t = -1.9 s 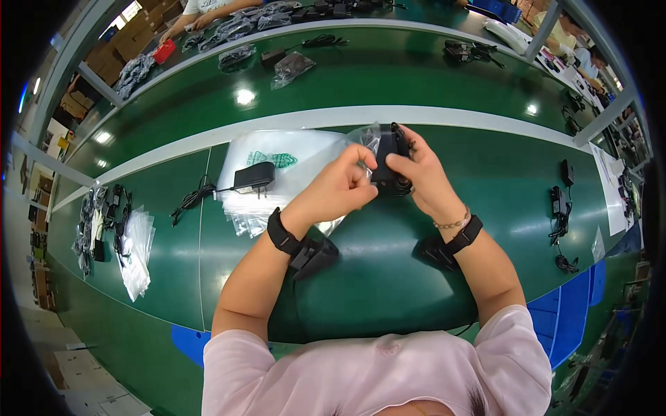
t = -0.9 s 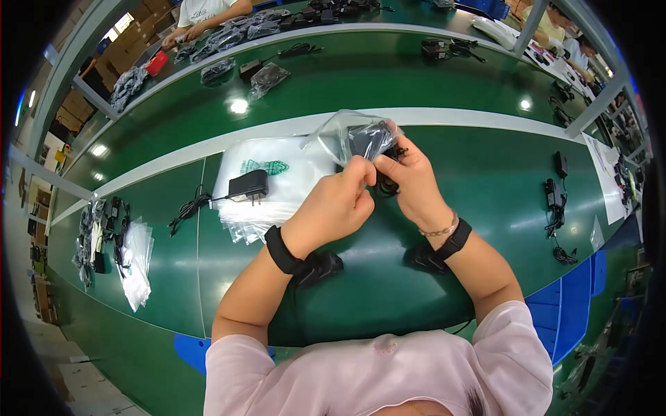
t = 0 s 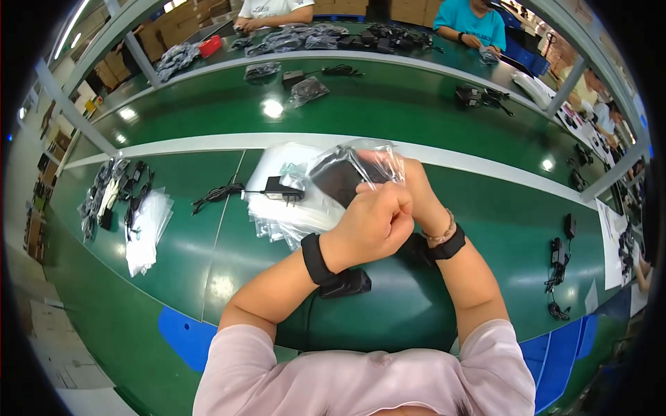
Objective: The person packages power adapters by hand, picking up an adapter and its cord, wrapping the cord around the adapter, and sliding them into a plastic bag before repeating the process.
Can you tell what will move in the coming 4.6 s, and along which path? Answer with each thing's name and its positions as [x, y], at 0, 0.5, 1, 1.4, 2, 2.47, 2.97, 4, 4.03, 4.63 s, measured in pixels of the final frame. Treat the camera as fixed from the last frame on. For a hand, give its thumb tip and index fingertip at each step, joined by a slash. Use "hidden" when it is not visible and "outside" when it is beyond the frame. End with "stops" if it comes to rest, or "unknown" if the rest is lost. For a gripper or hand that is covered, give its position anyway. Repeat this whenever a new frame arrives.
black power adapter with cord: [341, 177] [370, 158] [360, 160] [365, 168] [329, 152] [357, 161] [369, 168] [373, 173] [370, 175] [381, 184]
clear plastic bag: [354, 168] [370, 152] [385, 168] [392, 174] [351, 142] [391, 148] [401, 171] [387, 158] [385, 160] [382, 165]
left hand: [405, 213]/[405, 208] [315, 127]/[294, 113] [371, 165]/[376, 154] [363, 166]/[368, 155] [339, 148]/[338, 135] [357, 160]/[354, 140] [368, 178]/[368, 152] [372, 166]/[361, 144] [371, 168]/[362, 152] [358, 163]/[362, 165]
right hand: [362, 189]/[364, 143] [383, 163]/[374, 134] [368, 174]/[376, 138] [386, 178]/[382, 149] [415, 142]/[407, 133] [435, 140]/[425, 123] [406, 169]/[397, 158] [391, 163]/[381, 158] [388, 165]/[379, 161] [391, 156]/[373, 162]

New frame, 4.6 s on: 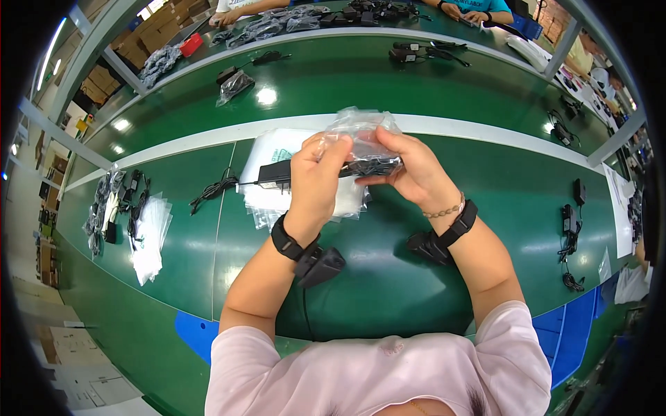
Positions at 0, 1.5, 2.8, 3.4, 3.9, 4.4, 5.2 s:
black power adapter with cord: [364, 162] [392, 57] [363, 62] stops
clear plastic bag: [362, 140] [391, 56] [362, 62] stops
black power adapter with cord: [405, 53] [405, 53] [279, 81] [359, 49] [300, 95] [306, 93] [364, 100]
left hand: [345, 142]/[350, 143] [118, 168]/[134, 138] [77, 225]/[92, 208] [347, 141]/[301, 76] [284, 80]/[308, 50] [302, 70]/[295, 54] [390, 95]/[359, 75]
right hand: [381, 131]/[363, 139] [391, 73]/[394, 64] [331, 76]/[324, 62] [342, 54]/[346, 35] [359, 174]/[341, 116] [402, 95]/[385, 83] [397, 124]/[398, 76]

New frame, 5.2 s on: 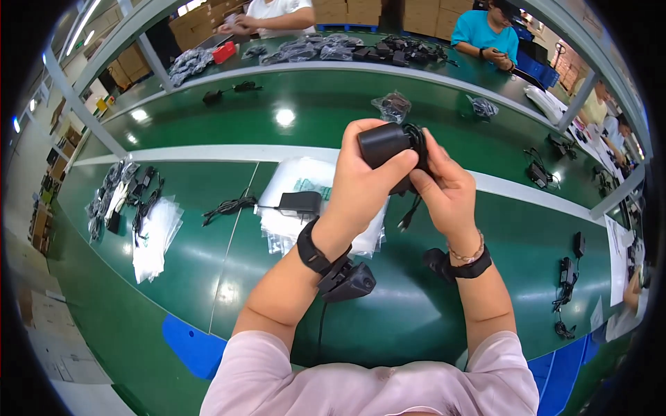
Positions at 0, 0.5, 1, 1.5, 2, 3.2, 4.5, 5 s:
black power adapter with cord: [390, 151] [352, 142] [382, 163] [391, 174] [433, 148] [477, 145] [457, 220] [434, 233]
clear plastic bag: hidden hidden hidden hidden hidden [348, 204] [414, 178] [398, 189]
left hand: [415, 150]/[388, 125] [397, 157]/[353, 118] [413, 165]/[381, 136] [416, 182]/[384, 148] [411, 169]/[400, 129] [339, 195]/[328, 203] [438, 194]/[430, 197] [448, 212]/[443, 216]
right hand: [416, 173]/[422, 129] [416, 183]/[413, 149] [424, 163]/[411, 141] [413, 187]/[395, 177] [433, 179]/[433, 145] [484, 163]/[479, 142] [455, 234]/[473, 209] [428, 235]/[435, 221]

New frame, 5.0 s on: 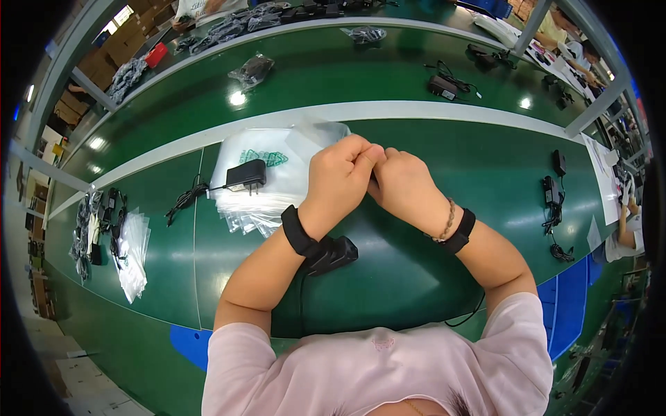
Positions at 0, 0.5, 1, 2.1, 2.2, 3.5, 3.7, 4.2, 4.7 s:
black power adapter with cord: [375, 175] [380, 150] [370, 165] [363, 106] [357, 104] [289, 115] [288, 113] [302, 102] [290, 113]
clear plastic bag: [321, 140] [323, 95] [330, 134] [345, 86] [337, 86] [305, 100] [305, 104] [312, 105] [306, 111]
left hand: [378, 150]/[375, 155] [372, 146]/[367, 146] [353, 145]/[354, 138] [365, 153]/[356, 153] [364, 150]/[355, 151] [252, 109]/[238, 84] [274, 106]/[270, 88] [280, 105]/[278, 87] [310, 121]/[305, 96]
right hand: [370, 179]/[374, 163] [368, 154]/[379, 105] [362, 170]/[358, 130] [373, 106]/[363, 108] [371, 99]/[360, 93] [304, 127]/[299, 81] [303, 132]/[298, 86] [319, 115]/[319, 75] [315, 130]/[311, 81]

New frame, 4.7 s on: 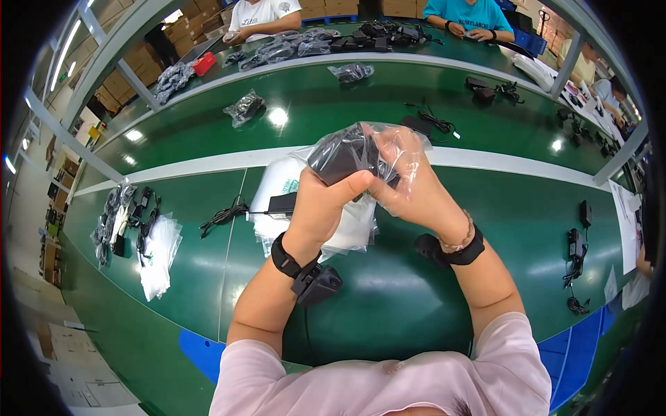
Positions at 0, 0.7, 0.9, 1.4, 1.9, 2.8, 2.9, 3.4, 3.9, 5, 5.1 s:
black power adapter with cord: [349, 158] [313, 158] [312, 158] [370, 173] [378, 188] [403, 98] [417, 86] [409, 88] [397, 92] stops
clear plastic bag: [364, 158] [336, 136] [340, 130] [391, 168] [376, 162] [401, 96] [415, 85] [408, 88] [397, 92] stops
black power adapter with cord: [417, 126] [417, 126] [417, 126] [417, 126] [417, 126] [417, 126] [417, 126] [417, 126] [396, 103] [407, 182] [414, 182]
left hand: [369, 171]/[364, 143] [327, 152]/[323, 132] [328, 153]/[312, 129] [373, 173]/[357, 138] [355, 166]/[358, 172] [197, 132]/[208, 120] [123, 193]/[137, 163] [114, 232]/[133, 200] [216, 193]/[221, 165] [418, 168]/[394, 138] [425, 172]/[401, 142]
right hand: [369, 177]/[371, 128] [409, 140]/[410, 99] [397, 153]/[381, 126] [391, 162]/[384, 149] [391, 151]/[368, 152] [424, 94]/[419, 86] [431, 85]/[428, 76] [385, 95]/[387, 83] [412, 90]/[412, 78] [436, 136]/[425, 118] [437, 136]/[426, 119]

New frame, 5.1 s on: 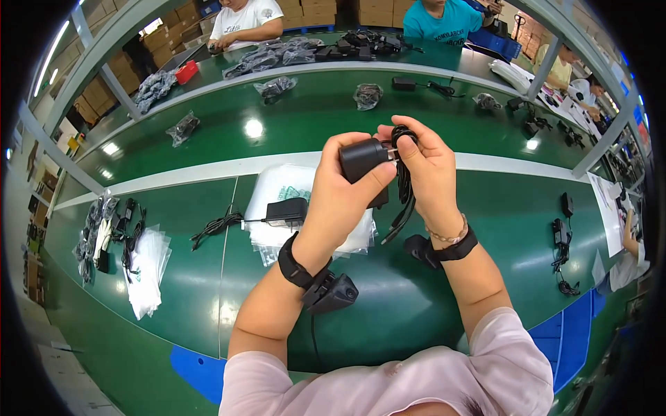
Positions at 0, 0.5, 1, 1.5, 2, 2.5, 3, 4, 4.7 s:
black power adapter with cord: [370, 166] [367, 161] [373, 162] [333, 149] [331, 159] [350, 162] [358, 162] [474, 101] [473, 108]
left hand: [392, 168]/[368, 142] [393, 161]/[361, 134] [399, 174]/[368, 142] [379, 161]/[335, 127] [363, 153]/[321, 127] [384, 162]/[337, 139] [394, 169]/[367, 136] [328, 189]/[328, 191] [378, 206]/[360, 198]
right hand: [403, 135]/[392, 119] [402, 152]/[394, 116] [416, 151]/[390, 117] [417, 167]/[404, 112] [385, 171]/[365, 161] [404, 169]/[380, 146] [399, 181]/[396, 130] [497, 108]/[479, 102] [501, 111]/[483, 101]

